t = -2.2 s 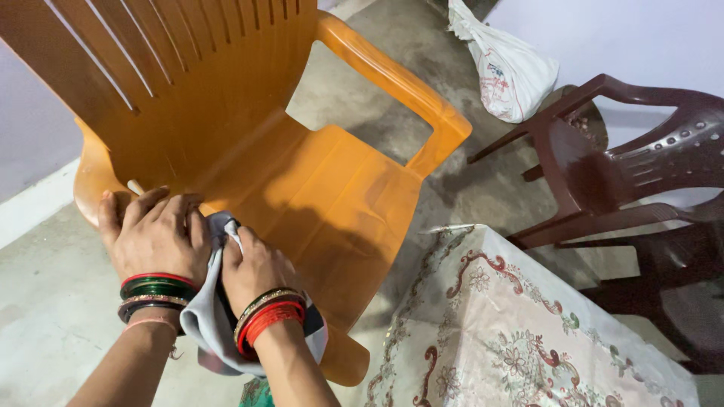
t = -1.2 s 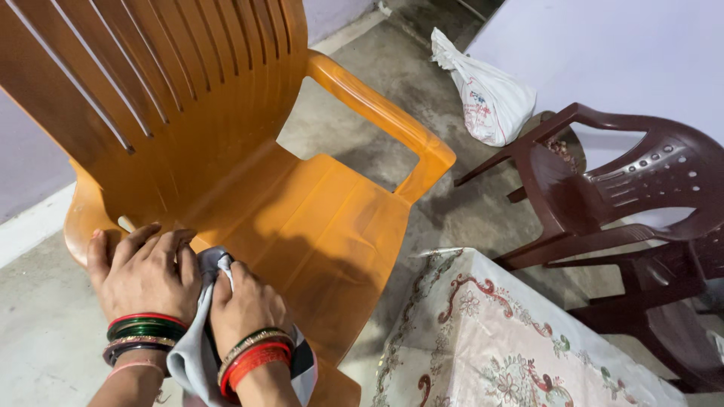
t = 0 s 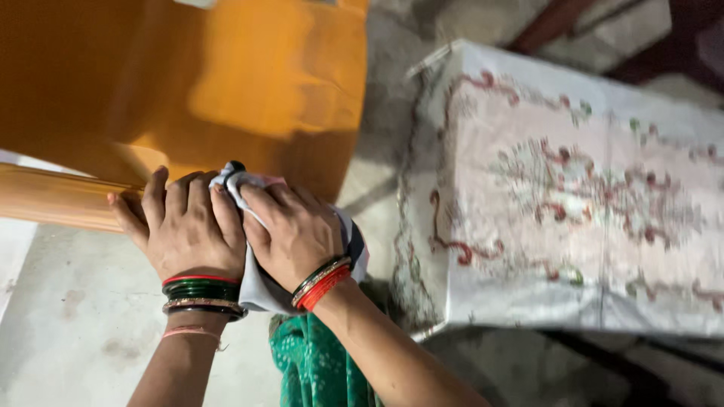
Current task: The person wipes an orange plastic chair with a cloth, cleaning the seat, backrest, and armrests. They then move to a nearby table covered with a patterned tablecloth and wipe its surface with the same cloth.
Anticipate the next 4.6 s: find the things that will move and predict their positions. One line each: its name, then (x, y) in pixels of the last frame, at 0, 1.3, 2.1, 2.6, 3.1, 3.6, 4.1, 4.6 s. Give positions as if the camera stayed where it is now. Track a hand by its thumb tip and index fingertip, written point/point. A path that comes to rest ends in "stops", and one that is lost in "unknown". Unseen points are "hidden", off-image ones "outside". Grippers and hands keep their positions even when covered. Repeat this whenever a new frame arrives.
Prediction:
grey, black and pink cloth: (271, 240) (306, 194) (419, 280) (471, 276) (481, 253) (489, 252) (489, 248) (486, 231)
left hand: (215, 192)/(209, 188) (309, 218)/(281, 159) (408, 326)/(402, 277) (433, 308)/(432, 259) (458, 288)/(454, 238) (470, 287)/(468, 243) (472, 284)/(474, 238) (482, 272)/(463, 228)
right hand: (249, 211)/(242, 184) (296, 235)/(303, 186) (442, 304)/(430, 271) (472, 317)/(479, 282) (489, 293)/(492, 262) (489, 287)/(488, 259) (490, 283)/(490, 253) (492, 250)/(483, 229)

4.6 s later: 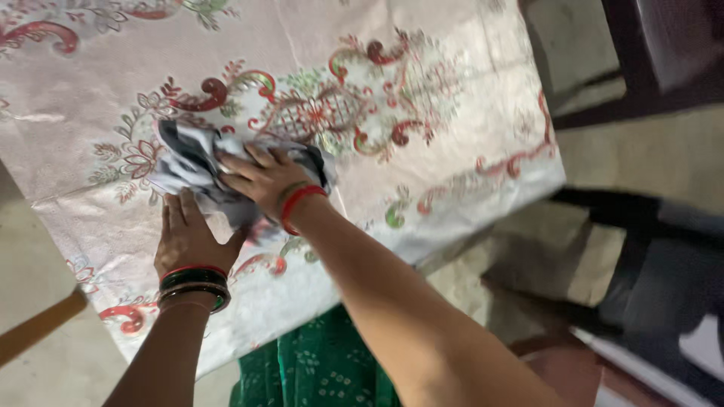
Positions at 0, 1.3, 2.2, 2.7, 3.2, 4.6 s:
grey, black and pink cloth: (224, 175) (260, 167) (302, 220) (393, 246) (415, 234) (421, 235)
left hand: (249, 230)/(185, 192) (253, 192)/(209, 185) (270, 229)/(232, 214) (345, 259)/(319, 229) (376, 247)/(350, 220) (377, 230)/(356, 206)
right hand: (249, 194)/(219, 174) (296, 200)/(273, 184) (320, 247)/(299, 237) (420, 248)/(398, 240) (427, 244)/(415, 228) (436, 240)/(430, 224)

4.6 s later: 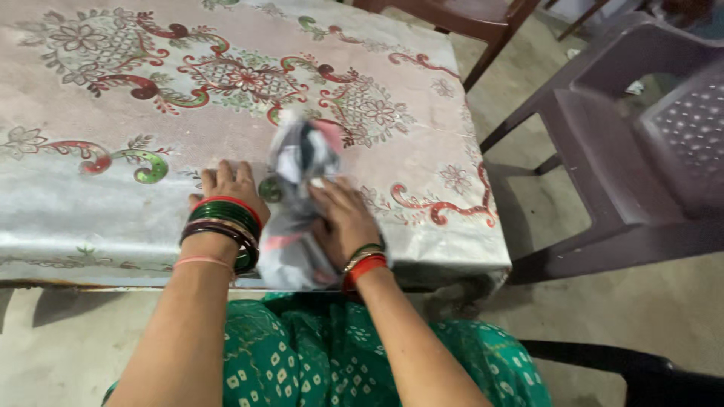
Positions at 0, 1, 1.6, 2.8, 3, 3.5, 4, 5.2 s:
grey, black and pink cloth: (300, 201) (134, 159) (128, 91) (345, 180) (319, 158) (273, 171) (233, 149) (374, 195)
left hand: (256, 194)/(243, 164) (119, 179)/(69, 137) (101, 136)/(41, 108) (308, 221)/(284, 186) (298, 196)/(274, 159) (281, 199)/(258, 147) (276, 172)/(241, 134) (329, 232)/(319, 180)
right hand: (321, 222)/(311, 185) (157, 188)/(116, 157) (121, 96)/(121, 67) (342, 193)/(347, 165) (307, 185)/(305, 156) (272, 206)/(263, 164) (255, 208)/(243, 173) (348, 228)/(368, 191)

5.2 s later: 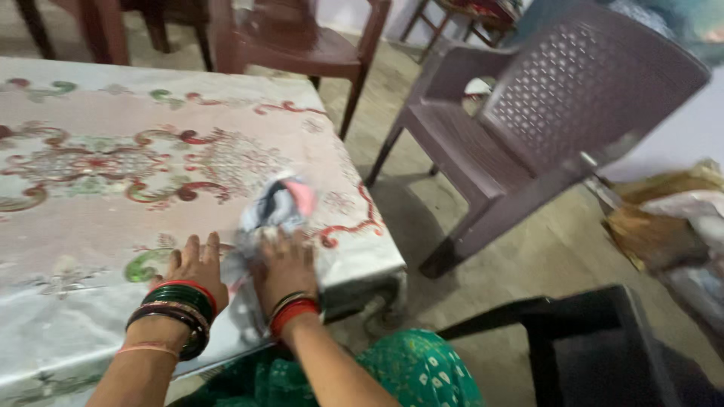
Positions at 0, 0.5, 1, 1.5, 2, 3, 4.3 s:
grey, black and pink cloth: (271, 235) (304, 248) (268, 248) (192, 228) (151, 219) (175, 181) (181, 262)
left hand: (234, 284)/(211, 236) (251, 306)/(239, 253) (237, 282)/(231, 243) (188, 268)/(172, 243) (189, 273)/(137, 221) (215, 254)/(168, 223) (176, 331)/(176, 287)
right hand: (253, 275)/(264, 232) (295, 271)/(290, 238) (258, 291)/(255, 247) (196, 256)/(190, 226) (176, 250)/(154, 225) (167, 203)/(168, 178) (195, 306)/(171, 278)

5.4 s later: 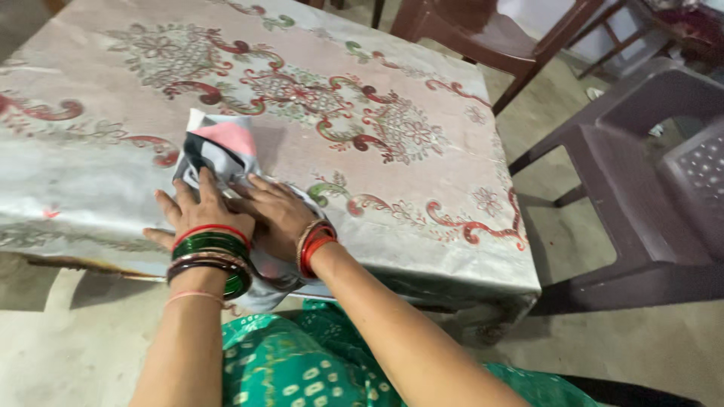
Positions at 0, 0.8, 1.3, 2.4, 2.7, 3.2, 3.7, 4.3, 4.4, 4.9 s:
grey, black and pink cloth: (230, 179) (37, 163) (253, 197) (325, 150) (347, 181) (357, 225) (341, 152) (324, 210) (326, 211) (320, 155)
left hand: (236, 218)/(202, 170) (130, 217)/(38, 221) (274, 237)/(237, 180) (353, 236)/(327, 187) (342, 249)/(321, 189) (329, 246)/(329, 193) (333, 224)/(319, 178) (331, 221)/(308, 181) (330, 219)/(308, 177) (325, 210)/(302, 170)
right hand: (250, 224)/(227, 195) (113, 199)/(52, 193) (276, 227)/(254, 212) (324, 175)/(313, 152) (333, 219)/(328, 184) (343, 254)/(337, 219) (330, 164)/(329, 139) (318, 259)/(313, 233) (323, 251)/(314, 218) (305, 181)/(307, 150)

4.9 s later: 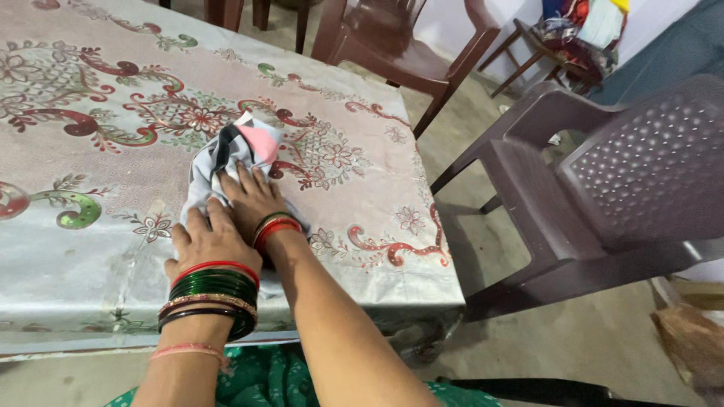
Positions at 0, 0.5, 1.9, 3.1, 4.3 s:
grey, black and pink cloth: (238, 175) (286, 236) (373, 184) (396, 236) (287, 256)
left hand: (243, 241)/(210, 196) (261, 243)/(219, 197) (355, 247)/(351, 202) (342, 285)/(350, 240) (284, 292)/(246, 260)
right hand: (223, 207)/(222, 171) (277, 247)/(276, 209) (361, 177)/(384, 163) (387, 256)/(383, 239) (332, 317)/(322, 273)

